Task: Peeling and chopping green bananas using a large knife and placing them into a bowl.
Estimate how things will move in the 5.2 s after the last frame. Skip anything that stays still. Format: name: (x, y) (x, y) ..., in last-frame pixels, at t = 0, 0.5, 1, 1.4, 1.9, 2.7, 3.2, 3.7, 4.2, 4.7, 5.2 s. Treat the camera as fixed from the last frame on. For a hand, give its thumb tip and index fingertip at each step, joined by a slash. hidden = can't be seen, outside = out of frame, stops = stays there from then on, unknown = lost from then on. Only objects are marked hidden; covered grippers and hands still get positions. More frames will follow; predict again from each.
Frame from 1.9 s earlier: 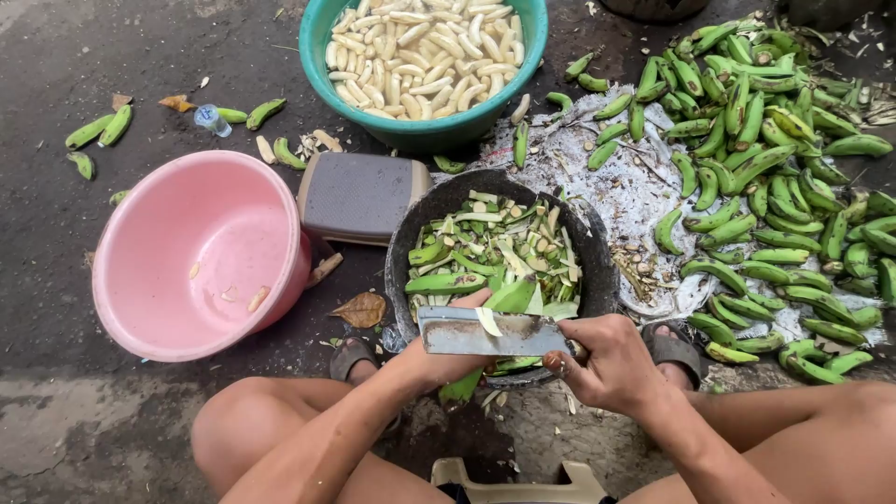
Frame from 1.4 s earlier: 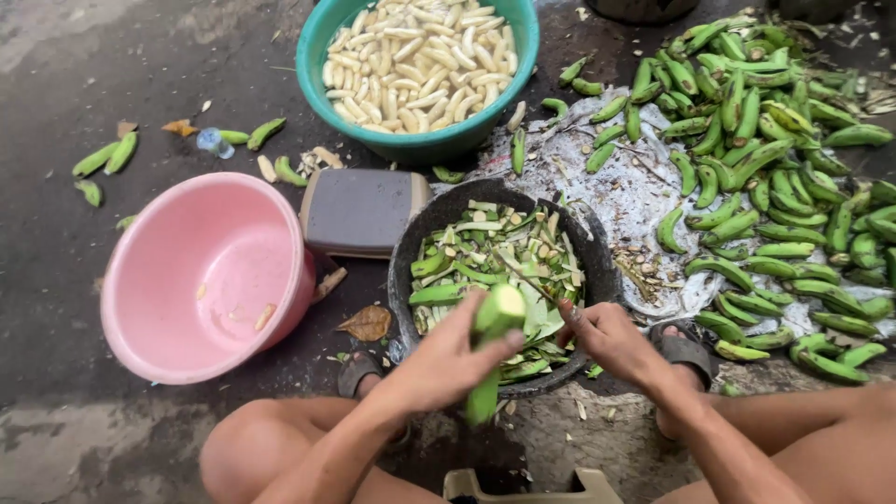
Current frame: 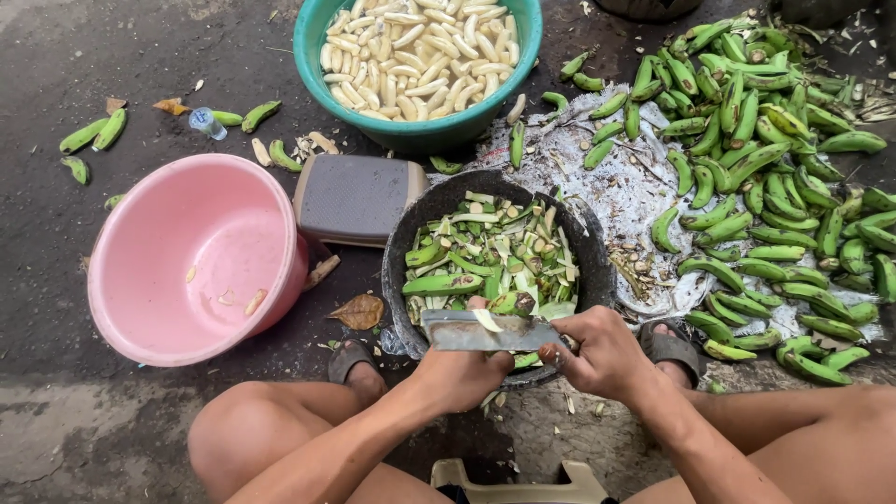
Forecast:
large cleaver knife: (497, 333) (531, 265) (517, 312) (514, 309) (502, 293) (501, 286) (496, 284) (509, 267) (577, 213) (594, 232) (524, 296)
large green banana: (507, 307) (473, 283) (441, 259) (441, 263) (438, 254) (465, 272) (469, 266) (463, 259) (483, 246) (533, 275) (447, 254)
left hand: (507, 358)/(496, 317) (478, 293)/(476, 259) (463, 275)/(456, 239) (467, 269)/(444, 234) (453, 254)/(454, 243) (429, 228)/(432, 221) (426, 213)/(467, 225) (411, 220)/(456, 218) (486, 232)/(496, 220) (516, 247)/(545, 280) (456, 254)/(443, 207)
right hand: (545, 350)/(574, 366) (575, 301)/(542, 362) (559, 346)/(528, 400) (554, 345)/(524, 402) (547, 336)/(526, 383) (547, 321)/(528, 374) (544, 324)/(522, 367) (549, 303)/(504, 368) (520, 319)/(530, 281) (505, 311)/(525, 268) (572, 333)/(514, 372)

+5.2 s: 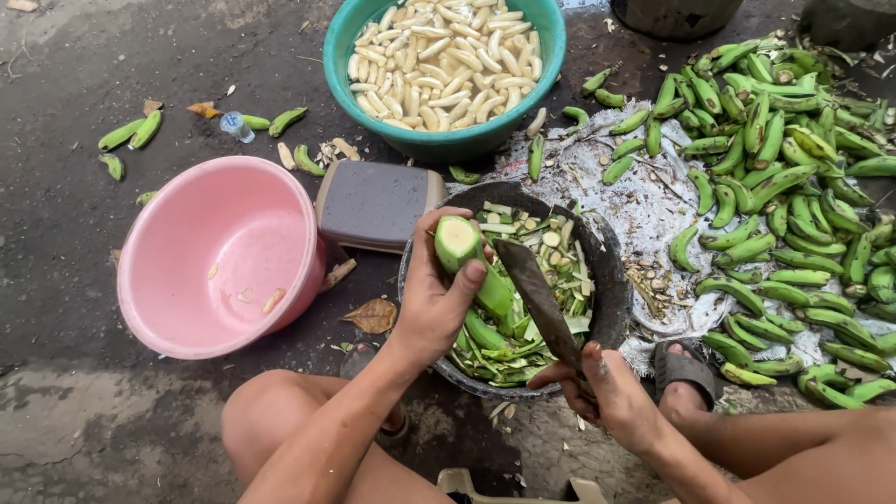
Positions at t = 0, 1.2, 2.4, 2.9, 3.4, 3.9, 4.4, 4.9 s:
large cleaver knife: (542, 308) (538, 317) (526, 308) (542, 290) (581, 210) (574, 175) (582, 193) (646, 178)
large green banana: (470, 263) (469, 267) (466, 257) (475, 265) (519, 305) (545, 273) (550, 285) (497, 262)
left hand: (481, 263)/(468, 217) (494, 271)/(476, 233) (492, 261)/(477, 226) (488, 263)/(491, 224) (536, 264)/(522, 255) (540, 269)/(550, 280) (559, 292)/(554, 294) (477, 234)/(522, 244)
right hand: (590, 347)/(529, 383) (582, 355)/(531, 411) (564, 341)/(530, 397) (596, 314)/(580, 361) (534, 300)/(545, 313) (550, 286)/(559, 286) (550, 302)/(561, 311) (581, 283)/(568, 287)

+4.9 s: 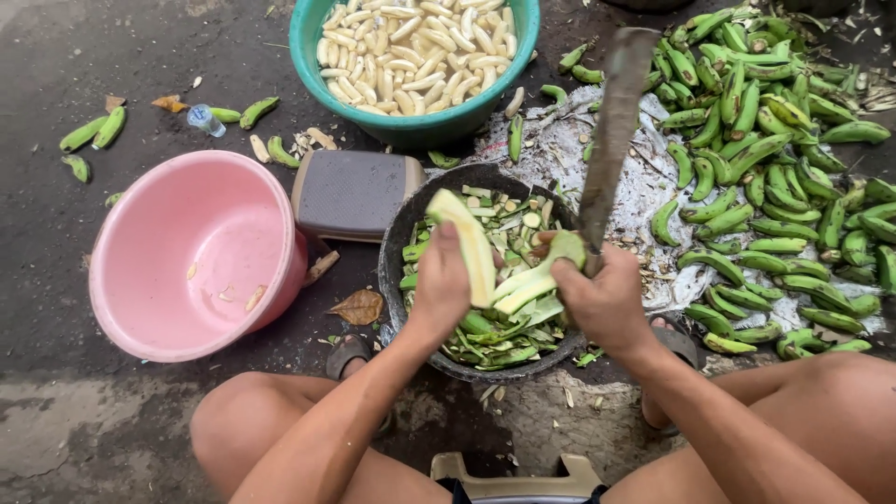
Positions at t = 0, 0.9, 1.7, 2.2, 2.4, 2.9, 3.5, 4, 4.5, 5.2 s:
large cleaver knife: (609, 154) (532, 211) (500, 273) (512, 288) (504, 297) (481, 319) (558, 255) (606, 191) (609, 199) (519, 231)
large green banana: (466, 248) (461, 265) (496, 316) (426, 267) (425, 262) (392, 251) (423, 273) (505, 308) (492, 326) (472, 325)
left hand: (443, 221)/(492, 228) (433, 228)/(471, 245) (497, 262)/(522, 274) (401, 242)/(446, 223) (406, 255)/(454, 232) (362, 255)/(413, 212) (382, 238)/(445, 238) (495, 305)/(504, 318) (480, 266)/(525, 332) (431, 249)/(504, 315)
right hand: (550, 264)/(538, 269) (543, 266)/(541, 325) (509, 308)/(505, 271) (566, 323)/(518, 378) (556, 330)/(518, 388) (533, 347)/(503, 421) (582, 335)/(518, 364) (513, 324)/(529, 297) (526, 322)/(524, 279) (553, 257)/(550, 326)

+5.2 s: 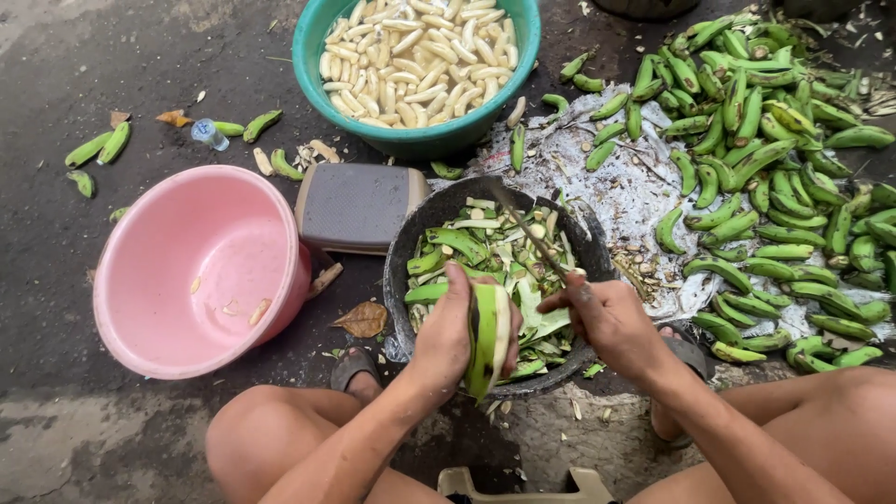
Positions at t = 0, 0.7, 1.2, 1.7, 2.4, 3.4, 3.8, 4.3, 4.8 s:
large cleaver knife: (535, 241) (603, 199) (580, 221) (617, 182) (525, 277) (508, 291) (505, 287) (482, 282) (499, 275)
large green banana: (487, 337) (531, 312) (524, 310) (524, 319) (445, 291) (457, 308) (454, 296) (450, 296) (458, 281)
left hand: (447, 259)/(520, 328) (533, 316)/(552, 286) (525, 307)/(539, 274) (504, 294)/(542, 313) (384, 235)/(457, 248) (425, 225)/(475, 240) (401, 234)/(459, 264) (396, 233)/(454, 247) (384, 239)/(441, 230)
right hand: (569, 268)/(565, 338) (536, 334)/(547, 302) (533, 332)/(546, 322) (548, 306)/(547, 302) (584, 317)/(512, 394) (562, 327)/(522, 395) (554, 322)/(519, 418) (532, 324)/(492, 407) (534, 306)/(490, 412)

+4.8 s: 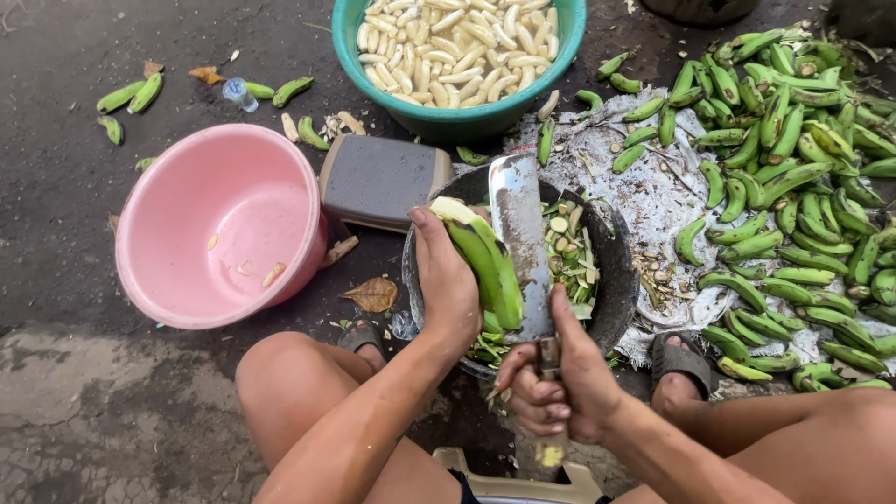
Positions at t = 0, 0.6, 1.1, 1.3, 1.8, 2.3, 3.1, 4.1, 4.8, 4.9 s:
large cleaver knife: (524, 259) (559, 214) (619, 194) (683, 167) (506, 312) (546, 259) (582, 234) (634, 180) (612, 184) (604, 181)
large green banana: (483, 262) (504, 264) (498, 289) (474, 278) (513, 306) (505, 286) (510, 285) (552, 326) (547, 317) (546, 319)
left hand: (414, 213)/(470, 210) (459, 228)/(459, 223) (457, 229)/(497, 223) (425, 218)/(486, 223) (477, 228)/(541, 227) (481, 253)/(516, 245) (484, 227)/(526, 224) (548, 282)/(569, 292) (535, 269)/(557, 281) (532, 259)/(562, 281)
right hand: (555, 293)/(505, 392) (510, 314)/(528, 312) (572, 301)/(576, 300) (605, 270)/(620, 278) (567, 337)/(594, 327) (592, 299)/(533, 395) (633, 288)/(564, 357) (553, 321)/(567, 305) (546, 307)/(566, 307) (546, 307)/(562, 296)

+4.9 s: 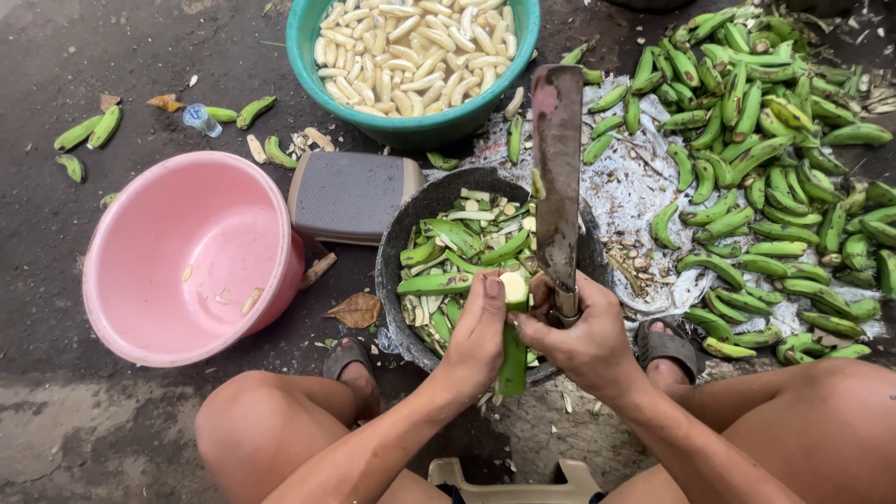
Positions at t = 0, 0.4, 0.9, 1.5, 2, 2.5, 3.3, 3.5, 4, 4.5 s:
large cleaver knife: (557, 185) (578, 188) (556, 205) (553, 205) (642, 158) (551, 221) (545, 196) (554, 180) (604, 161) (556, 184)
large green banana: (512, 329) (506, 337) (519, 347) (504, 333) (498, 309) (461, 277) (510, 294) (508, 285) (543, 275) (512, 275)
left hand: (490, 272)/(524, 289) (505, 282)/(504, 289) (514, 286)/(519, 313) (487, 263)/(510, 291) (477, 235)/(500, 260) (429, 224)/(462, 226) (488, 241)/(482, 229) (697, 325)/(682, 294) (608, 219)/(619, 220) (501, 265)/(506, 259)
right hand: (513, 316)/(527, 304) (513, 325)/(531, 297) (516, 329)/(538, 327) (501, 318)/(513, 308) (564, 295)/(562, 293) (535, 319)/(534, 294) (507, 319)/(518, 305) (519, 296)/(525, 276) (549, 289)/(563, 287) (512, 309)/(528, 305)

